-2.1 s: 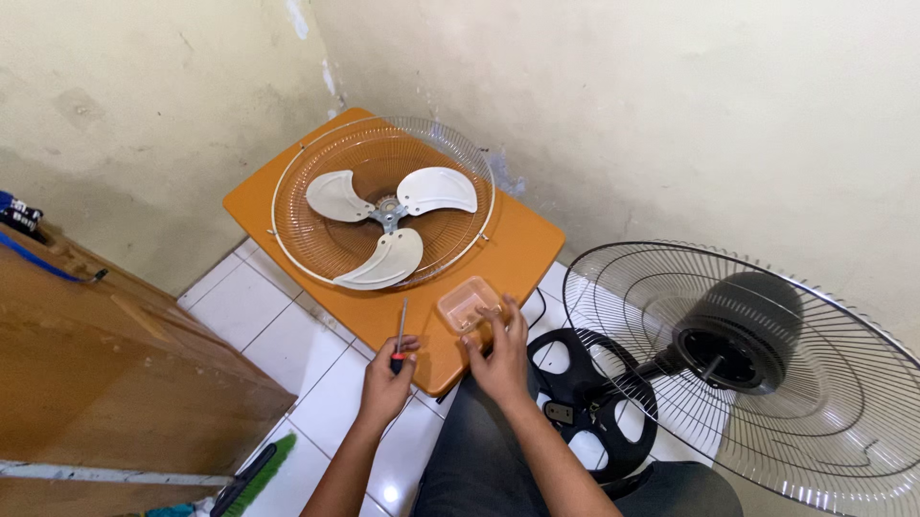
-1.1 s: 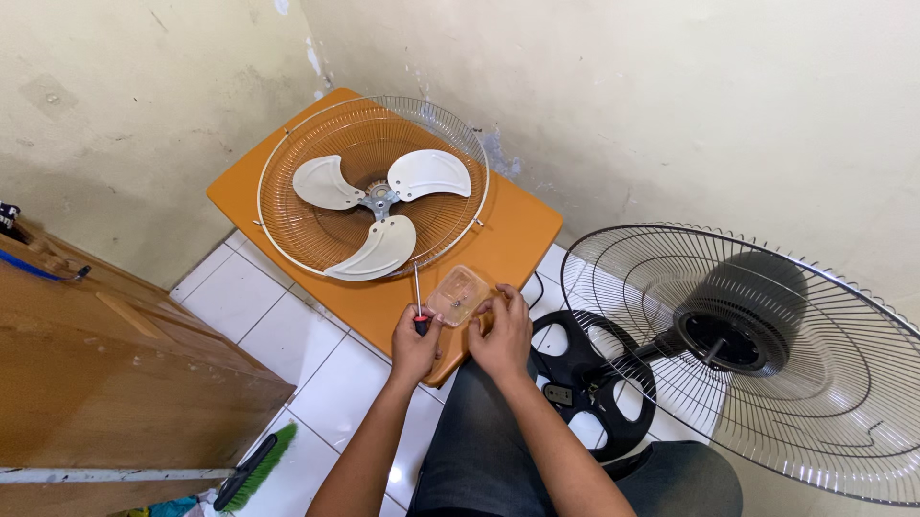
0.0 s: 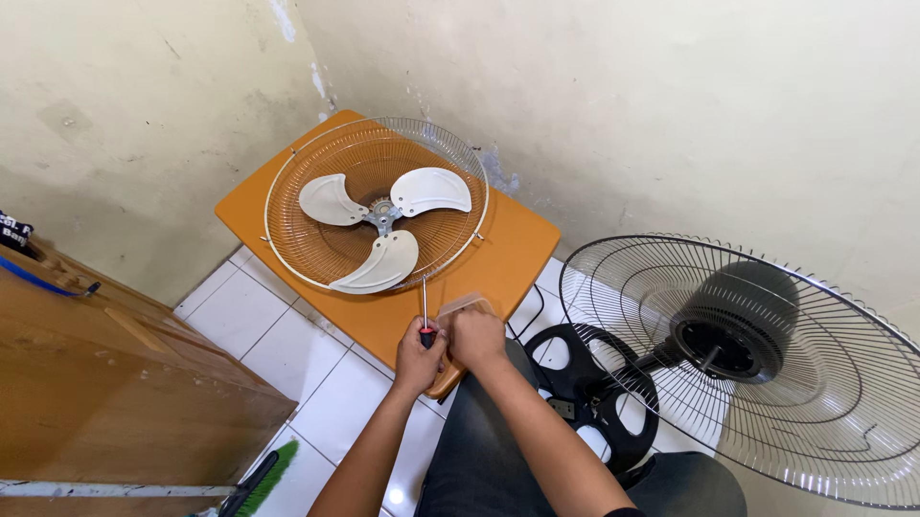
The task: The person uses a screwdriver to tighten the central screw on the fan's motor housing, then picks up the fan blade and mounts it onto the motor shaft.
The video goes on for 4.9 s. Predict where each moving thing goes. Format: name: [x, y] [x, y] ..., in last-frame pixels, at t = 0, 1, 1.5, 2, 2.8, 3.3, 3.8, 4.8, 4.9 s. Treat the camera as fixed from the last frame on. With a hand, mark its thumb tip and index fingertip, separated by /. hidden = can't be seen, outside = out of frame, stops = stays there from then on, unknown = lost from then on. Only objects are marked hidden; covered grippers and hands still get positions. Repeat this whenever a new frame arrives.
screwdriver with red and black handle: [427, 327] [424, 326] [420, 322] [418, 323] [416, 324] [417, 326] [432, 328] [471, 350] [473, 349]
small metal screw: hidden hidden [459, 311] [461, 307] [476, 295] [503, 278] [503, 281] stops
left hand: [445, 330]/[437, 332] [443, 326]/[438, 330] [439, 318]/[435, 323] [437, 319]/[433, 323] [437, 321]/[433, 323] [437, 325]/[434, 328] [452, 325]/[449, 324] [481, 357]/[484, 339] [484, 357]/[486, 338]
right hand: [452, 336]/[461, 329] [457, 317]/[463, 314] [460, 319]/[461, 311] [461, 311]/[463, 303] [476, 297]/[472, 297] [514, 280]/[504, 274] [515, 274]/[501, 286] [517, 281]/[505, 287] [520, 280]/[506, 286]

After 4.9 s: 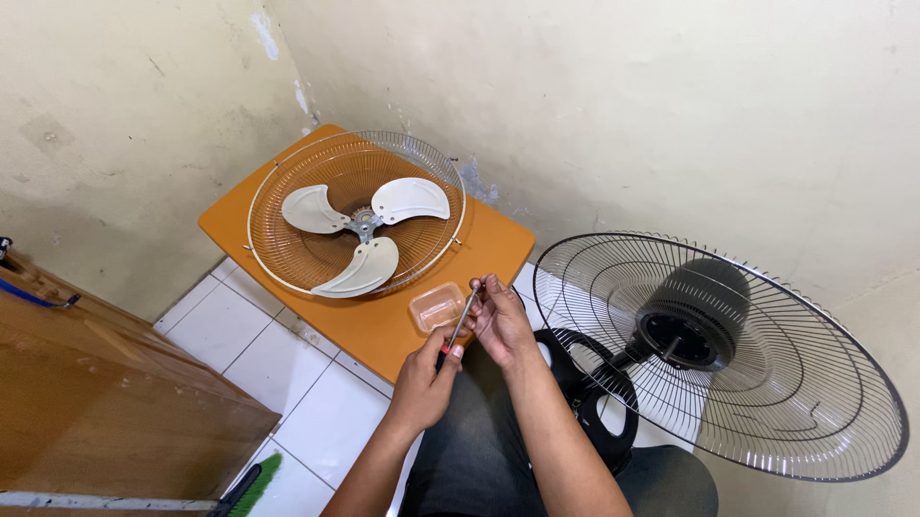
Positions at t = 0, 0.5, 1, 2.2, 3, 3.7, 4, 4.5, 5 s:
screwdriver with red and black handle: [450, 342] [465, 350] [510, 369] [628, 444] [622, 443] [617, 438] [612, 436] [606, 435] [601, 433]
small metal screw: [479, 284] [495, 297] [548, 321] [676, 400] [668, 394] [665, 386] [662, 390] [650, 389] [643, 389]
black wire rear fan grille: [713, 350] [713, 350] [713, 350] [713, 350] [713, 350] [713, 350] [680, 344] [653, 336] [652, 334]
left hand: [460, 348]/[462, 332] [475, 357]/[476, 348] [520, 376]/[526, 362] [634, 450]/[646, 451] [622, 445]/[635, 454] [623, 445]/[629, 441] [617, 442]/[624, 439] [612, 442]/[617, 437] [605, 439]/[612, 437]
right hand: [495, 277]/[481, 283] [505, 283]/[490, 295] [568, 305]/[551, 317] [691, 398]/[678, 397] [677, 399]/[658, 398] [673, 396]/[649, 385] [637, 390]/[616, 396] [614, 395]/[597, 389] [610, 401]/[602, 389]

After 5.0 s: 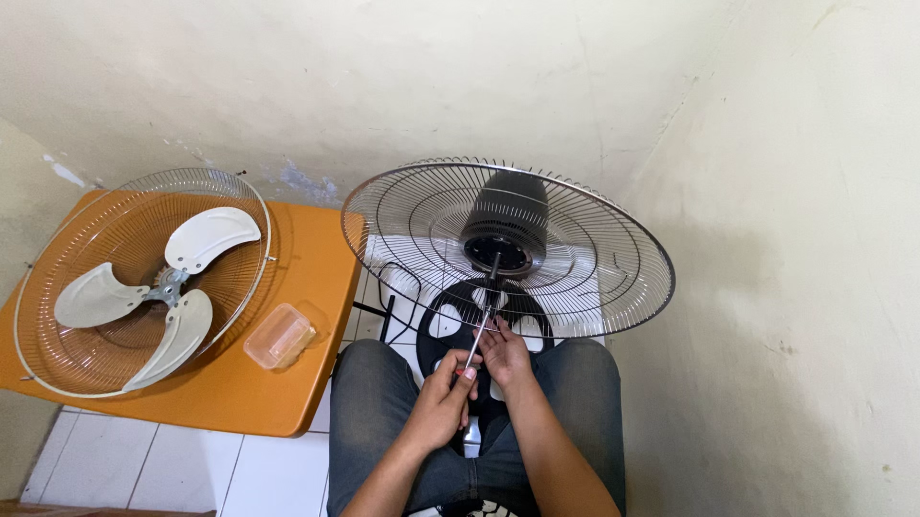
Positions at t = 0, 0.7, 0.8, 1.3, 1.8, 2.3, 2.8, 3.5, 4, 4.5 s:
right hand: [503, 323]/[495, 317] [523, 324]/[505, 316] [525, 325]/[507, 317] [530, 324]/[512, 316] [521, 326]/[505, 318] [521, 329]/[504, 322] [525, 327]/[508, 320] [518, 319]/[541, 330] [587, 251]/[640, 260] [633, 223]/[647, 222]

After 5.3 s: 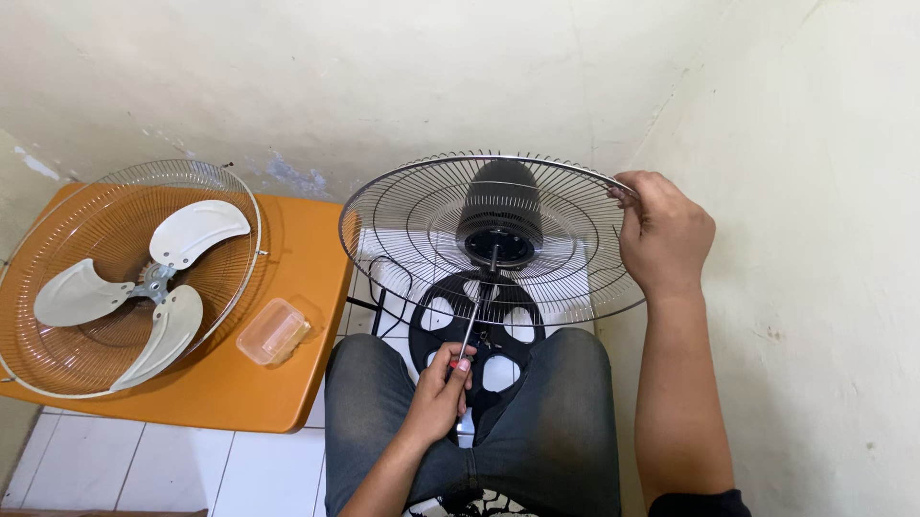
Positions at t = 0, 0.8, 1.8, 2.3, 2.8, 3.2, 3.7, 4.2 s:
right hand: [630, 192]/[619, 184] [631, 206]/[622, 200] [627, 216]/[623, 209] [627, 203]/[615, 196] [626, 194]/[613, 186] [623, 203]/[615, 199] [625, 212]/[617, 205] [615, 215]/[642, 193]

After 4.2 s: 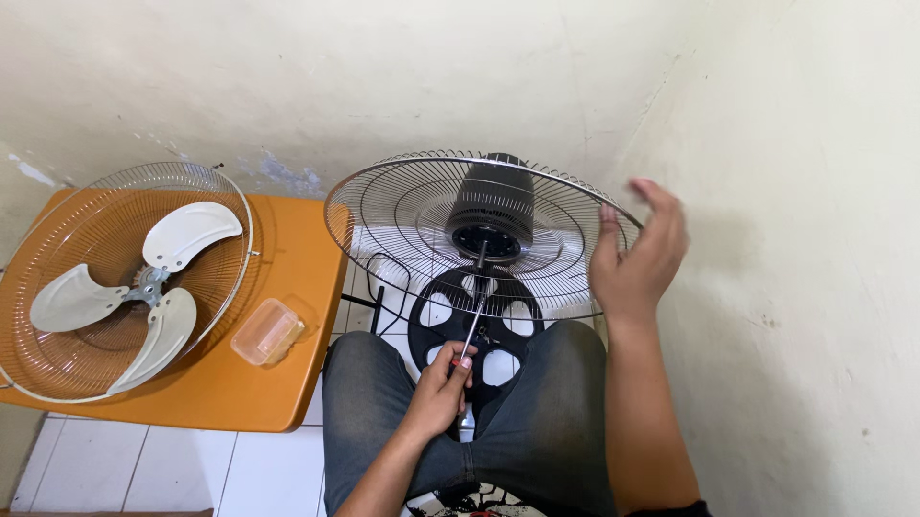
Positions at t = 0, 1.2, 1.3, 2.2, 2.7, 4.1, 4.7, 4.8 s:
screwdriver with red and black handle: [463, 356] [463, 324] [464, 323] [469, 315] stops
left hand: [468, 360]/[475, 352] [469, 331]/[468, 316] [470, 330]/[469, 314] [474, 319]/[473, 302] [469, 323]/[476, 306] [462, 354]/[471, 351] stops
right hand: [609, 210]/[635, 187] [493, 325]/[489, 316] [493, 325]/[489, 316] [492, 326]/[488, 319] [494, 325]/[476, 329] [480, 323]/[462, 333] [479, 329]/[462, 325] [478, 326]/[459, 322]

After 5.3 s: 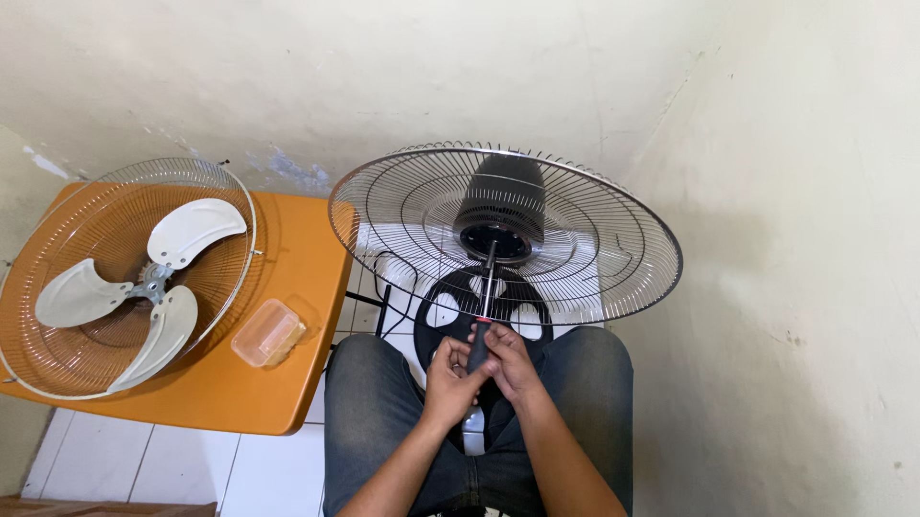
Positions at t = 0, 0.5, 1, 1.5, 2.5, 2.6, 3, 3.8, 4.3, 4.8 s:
left hand: [492, 362]/[473, 357] [486, 358]/[475, 358] [474, 349]/[487, 346] [480, 347]/[491, 354] [482, 347]/[496, 351] [482, 348]/[495, 343] [487, 341]/[487, 345] [503, 344]/[495, 334] [467, 336]/[473, 324] [462, 335]/[460, 315]
right hand: [489, 331]/[476, 327] [487, 329]/[475, 328] [488, 328]/[472, 328] [501, 324]/[482, 324] [499, 324]/[477, 326] [498, 325]/[480, 323] [511, 304]/[517, 288] [494, 300]/[482, 306] [485, 297]/[470, 301] [481, 298]/[467, 296]

